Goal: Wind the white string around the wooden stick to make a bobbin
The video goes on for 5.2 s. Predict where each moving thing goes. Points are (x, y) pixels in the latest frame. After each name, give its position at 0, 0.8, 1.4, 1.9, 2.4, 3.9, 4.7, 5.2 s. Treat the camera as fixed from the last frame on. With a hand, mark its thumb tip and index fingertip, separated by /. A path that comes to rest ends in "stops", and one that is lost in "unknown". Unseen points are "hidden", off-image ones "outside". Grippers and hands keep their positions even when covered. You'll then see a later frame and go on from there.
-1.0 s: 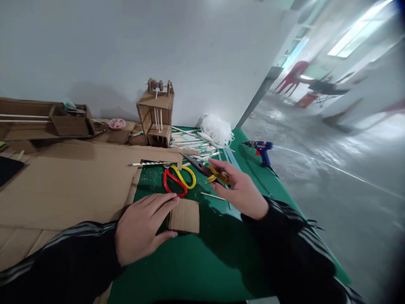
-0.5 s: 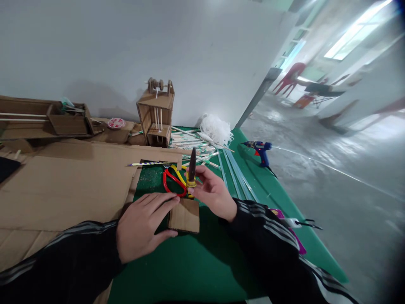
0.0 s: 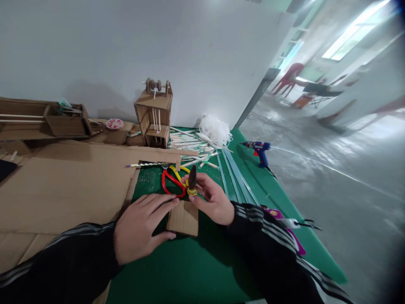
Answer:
yellow-handled needle-nose pliers: (192, 185) (190, 199) (182, 206) (183, 205) (180, 206) (186, 212) (185, 213) (179, 218)
small square cardboard piece: (183, 218) (178, 218) (174, 228) (174, 228) (174, 229) (174, 227) (173, 227) (166, 228)
left hand: (175, 232)/(179, 202) (169, 232)/(174, 202) (160, 236)/(175, 206) (160, 236)/(177, 205) (160, 239)/(176, 205) (158, 234)/(178, 206) (159, 231)/(177, 205) (150, 230)/(171, 206)
right hand: (189, 196)/(187, 179) (203, 210)/(190, 198) (197, 205)/(183, 197) (195, 205)/(182, 198) (187, 205)/(179, 197) (190, 208)/(184, 203) (190, 208)/(182, 199) (182, 211)/(175, 208)

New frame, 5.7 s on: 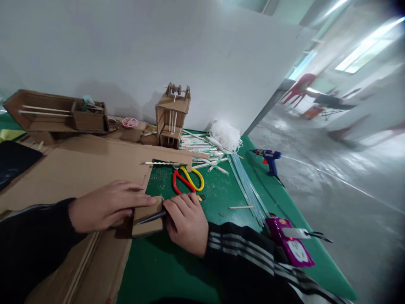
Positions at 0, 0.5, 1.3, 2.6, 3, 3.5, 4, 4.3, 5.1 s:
yellow-handled needle-nose pliers: (159, 215) (160, 220) (168, 218) (165, 213) (162, 213) stops
left hand: (132, 207)/(157, 201) (134, 211)/(153, 205) (134, 209)/(154, 204) (130, 201)/(148, 199) (130, 201)/(148, 199) (129, 201)/(148, 193) (130, 201)/(144, 190) (129, 200)/(141, 191) (130, 199)/(141, 192)
right hand: (168, 212)/(162, 207) (169, 217)/(164, 209) (166, 225)/(169, 214) (159, 226)/(164, 204) (161, 221)/(161, 208) (159, 222)/(160, 207) (159, 222)/(161, 208) (158, 223)/(161, 208) (159, 224)/(163, 204)

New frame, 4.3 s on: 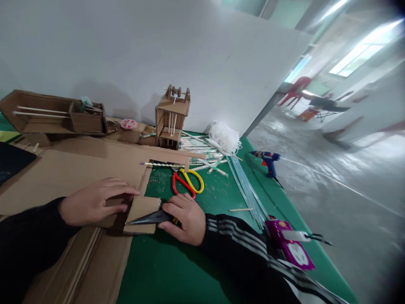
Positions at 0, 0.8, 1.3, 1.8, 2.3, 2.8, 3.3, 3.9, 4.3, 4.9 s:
yellow-handled needle-nose pliers: (160, 217) (161, 217) (162, 217) (168, 217) stops
tangled bundle of white string: (224, 137) (224, 137) (224, 137) (224, 137) (216, 130) (294, 74) (253, 237) (251, 252) (248, 234) (233, 227)
wooden stick wound with white string: hidden hidden hidden hidden hidden (257, 86) (231, 216) (209, 260) (192, 269) (180, 255)
left hand: (127, 203)/(140, 194) (128, 202)/(139, 194) (130, 200)/(139, 193) (121, 186)/(118, 186) (123, 186)/(120, 189) (127, 188)/(134, 187) unknown
right hand: (157, 227)/(160, 212) (158, 229)/(162, 207) (161, 226)/(164, 205) (220, 144)/(223, 137) (217, 137)/(220, 134) (265, 101)/(270, 82) (232, 227)/(233, 199) (232, 256)/(233, 224) (241, 225)/(241, 207) (232, 229)/(238, 211)

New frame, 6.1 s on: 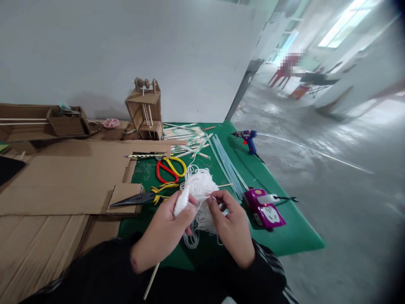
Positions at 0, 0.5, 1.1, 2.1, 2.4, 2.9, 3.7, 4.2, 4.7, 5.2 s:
wooden stick wound with white string: (179, 208) (191, 204) (178, 192) (171, 222) (181, 222) (152, 211) (150, 217) (159, 251) (167, 253) (163, 248)
left hand: (192, 205)/(195, 204) (195, 204)/(195, 194) (188, 188)/(186, 190) (183, 220)/(185, 222) (183, 222)/(189, 212) (172, 206)/(169, 205) (166, 208)/(166, 207) (162, 246)/(162, 254) (169, 248)/(172, 236) (170, 221)/(183, 231)
right hand: (211, 198)/(210, 201) (208, 204)/(207, 208) (200, 207)/(198, 200) (209, 205)/(205, 207) (214, 213)/(209, 206) (186, 229)/(183, 220) (182, 237)/(176, 251) (181, 228)/(173, 226) (182, 229)/(175, 226) (177, 251)/(161, 235)

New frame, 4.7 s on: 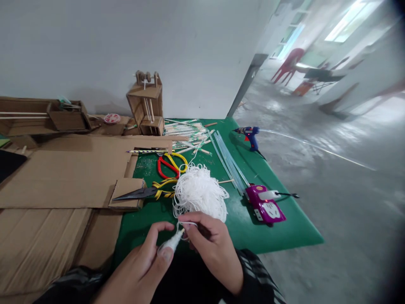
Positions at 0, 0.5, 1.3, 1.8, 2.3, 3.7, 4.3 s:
wooden stick wound with white string: (169, 246) (165, 241) (175, 229) (174, 237) (184, 228) (198, 231) (219, 217)
left hand: (171, 241)/(173, 229) (172, 215)/(185, 225) (182, 226)/(179, 230) (184, 238)/(180, 227) (177, 236)/(189, 239) (200, 234)/(199, 215) (181, 225)/(182, 239)
right hand: (184, 222)/(177, 220) (179, 244)/(163, 228) (200, 224)/(185, 231) (183, 229)/(179, 227) (185, 227)/(182, 229) (188, 207)/(178, 200) (207, 221)/(211, 219)

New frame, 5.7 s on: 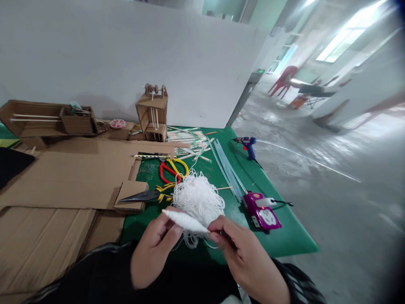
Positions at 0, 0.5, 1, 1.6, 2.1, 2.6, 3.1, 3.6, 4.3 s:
tangled bundle of white string: (197, 199) (197, 199) (197, 199) (197, 199) (198, 211) (194, 211) (196, 213) (198, 211) (197, 209)
wooden stick wound with white string: (190, 223) (189, 223) (190, 221) (198, 222) (195, 202) (184, 203) (183, 214) (183, 210) (181, 208)
left hand: (181, 221)/(185, 219) (185, 225)/(184, 213) (186, 225)/(185, 212) (189, 225)/(194, 216) (193, 208)/(193, 199) (187, 211)/(187, 211) (188, 222)/(192, 214) (188, 219)/(189, 206) (183, 216)/(188, 209)
right hand: (211, 231)/(212, 241) (211, 234)/(208, 242) (214, 232)/(207, 235) (215, 225)/(208, 224) (192, 228)/(200, 213) (203, 204)/(199, 204) (202, 205)/(200, 208) (201, 204)/(201, 211) (203, 206)/(201, 215)

